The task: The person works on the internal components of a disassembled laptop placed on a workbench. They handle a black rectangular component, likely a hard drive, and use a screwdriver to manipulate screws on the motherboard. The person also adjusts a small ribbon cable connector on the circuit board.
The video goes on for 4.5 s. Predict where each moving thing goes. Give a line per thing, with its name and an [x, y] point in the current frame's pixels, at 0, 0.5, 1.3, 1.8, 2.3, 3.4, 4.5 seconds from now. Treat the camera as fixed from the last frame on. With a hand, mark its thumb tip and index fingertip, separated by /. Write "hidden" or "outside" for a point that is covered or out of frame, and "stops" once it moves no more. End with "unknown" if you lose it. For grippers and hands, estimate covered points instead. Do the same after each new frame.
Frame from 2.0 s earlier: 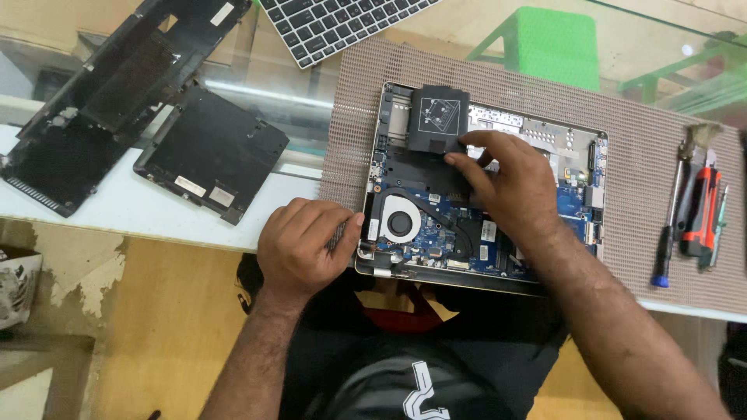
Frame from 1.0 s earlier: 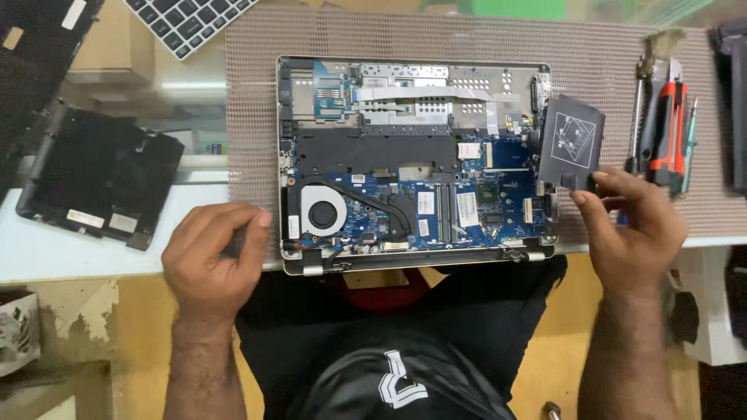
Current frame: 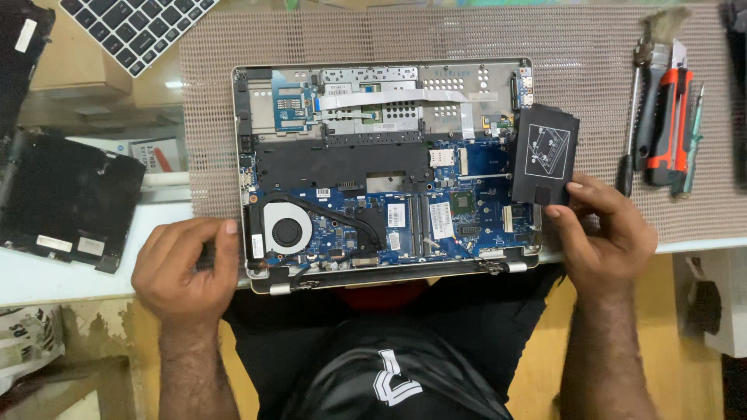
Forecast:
black hard drive caddy with white diagram: [545, 155] [542, 154] [498, 105] [555, 156] [566, 152] [603, 150] [594, 151]
left hand: [226, 219]/[224, 232] [226, 218]/[226, 230] [253, 205]/[254, 207] [365, 222]/[355, 210] [424, 222]/[416, 201] stops
right hand: [552, 206]/[576, 191] [548, 205]/[573, 189] [540, 152]/[557, 119] [575, 204]/[599, 186] [578, 203]/[603, 188] [613, 207]/[635, 192] [607, 205]/[629, 191]

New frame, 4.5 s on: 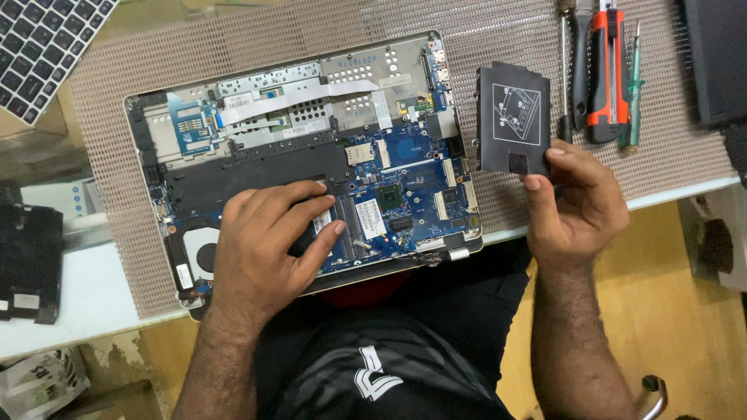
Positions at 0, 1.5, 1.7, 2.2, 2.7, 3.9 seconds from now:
black hard drive caddy with white diagram: [514, 119] [523, 114] [505, 122] [328, 246] [310, 248] [297, 281]
left hand: [341, 225]/[330, 206] [336, 225]/[330, 204] [337, 225]/[332, 203] [256, 244]/[264, 200] [255, 246]/[245, 204] [279, 292]/[283, 255]
right hand: [534, 175]/[556, 156] [527, 174]/[559, 160] [510, 181]/[541, 163] [375, 293]/[384, 258] [359, 293]/[369, 247] [360, 293]/[358, 249]

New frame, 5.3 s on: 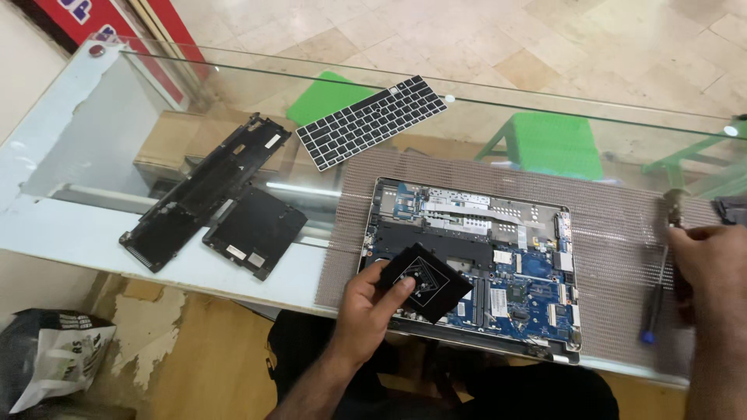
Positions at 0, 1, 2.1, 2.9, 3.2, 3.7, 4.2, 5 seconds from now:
black hard drive caddy with white diagram: [425, 281] [427, 259] [433, 265] [435, 258] [435, 251] [428, 252] [424, 247] [429, 256]
paintbrush with dark handle: [673, 219] outside [509, 328] [495, 320] [501, 318] [511, 313] [607, 317] [505, 294]
left hand: [410, 281]/[413, 274] [418, 260]/[420, 249] [422, 267]/[428, 253] [414, 262]/[426, 245] [412, 257]/[423, 243] [412, 255]/[422, 244] [405, 248]/[417, 241] [419, 255]/[428, 244]
right hand: [670, 231]/[679, 235] [718, 204]/[719, 208] [485, 311]/[474, 298] [453, 302]/[442, 300] [472, 290]/[460, 282] [475, 291]/[462, 285] [593, 289]/[564, 275] [468, 279]/[452, 273]

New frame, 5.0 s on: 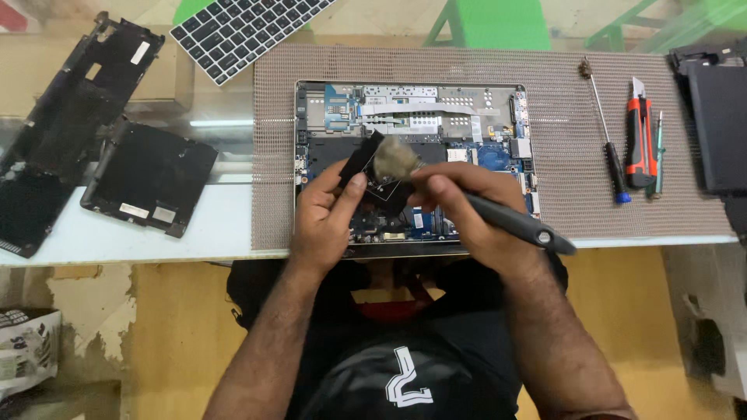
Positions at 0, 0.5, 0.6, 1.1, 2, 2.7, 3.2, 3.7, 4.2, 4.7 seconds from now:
black hard drive caddy with white diagram: [376, 173] [380, 172] [378, 174] [345, 150] stops
paintbrush with dark handle: [467, 201] [557, 211] [604, 210] [613, 191] [570, 159] stops
left hand: [362, 174]/[371, 158] [356, 178]/[363, 162] [358, 180]/[362, 161] [336, 145]/[324, 118] [354, 139]/[331, 114] [443, 246]/[432, 223] [435, 256]/[426, 245] [437, 255]/[426, 243] [442, 242]/[442, 213] [429, 238]/[440, 225]
right hand: [422, 192]/[403, 188] [538, 193]/[504, 180] [595, 186]/[564, 168] [590, 181]/[605, 154] [595, 163]/[592, 150] [495, 251]/[505, 233] [494, 249]/[504, 239] [497, 251]/[503, 240] [496, 257]/[499, 245] [497, 254]/[498, 245]

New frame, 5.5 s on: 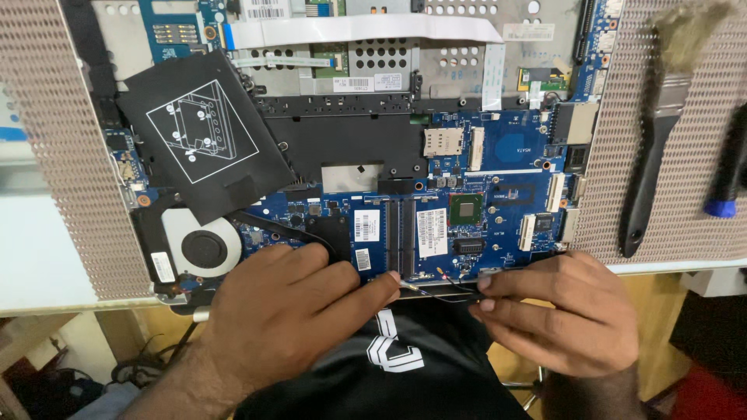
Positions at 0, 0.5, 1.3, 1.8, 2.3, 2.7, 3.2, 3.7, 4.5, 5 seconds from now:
thin antenna wires: [444, 293] [430, 287] [454, 270] [444, 274] [447, 273] [447, 273] [452, 286] [443, 293] [431, 289] [431, 280]
left hand: [384, 294]/[389, 277] [393, 292]/[381, 279] [394, 302]/[378, 289] [390, 303]/[380, 297] [399, 313]/[378, 298] [400, 341]/[391, 313] [431, 321]/[427, 280] [417, 317]/[417, 311] [413, 311]/[414, 312] [415, 300]/[424, 281]
right hand: [475, 318]/[484, 306] [446, 325]/[466, 308] [467, 281]/[472, 261] [458, 290]/[465, 273] [479, 348]/[477, 338] [486, 353]/[493, 335] [499, 324]/[512, 306] [462, 295]/[471, 277] [449, 284]/[446, 273] [467, 285]/[442, 276]

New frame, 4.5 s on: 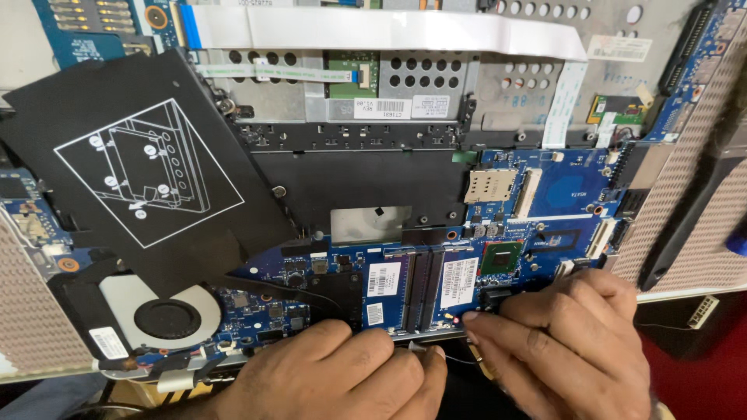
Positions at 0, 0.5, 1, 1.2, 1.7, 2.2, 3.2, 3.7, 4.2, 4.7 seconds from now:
thin antenna wires: [458, 344] [460, 335] [455, 334] [456, 332] [459, 337] [457, 336] [456, 341] [482, 348] [483, 346] [548, 299]
left hand: [433, 365]/[434, 365] [437, 354]/[449, 332] [433, 342]/[440, 328] [442, 349]/[446, 323] [446, 355]/[440, 327] [442, 351]/[438, 324] [453, 348]/[434, 329] [469, 401]/[454, 323] [456, 367]/[456, 357] [505, 378]/[505, 345]
right hand: [474, 332]/[471, 319] [498, 338]/[465, 320] [476, 337]/[460, 330] [469, 340]/[464, 328] [476, 331]/[473, 327] [473, 326]/[465, 329] [473, 332]/[468, 338] [501, 381]/[515, 343] [494, 355]/[506, 341] [530, 322]/[564, 313]

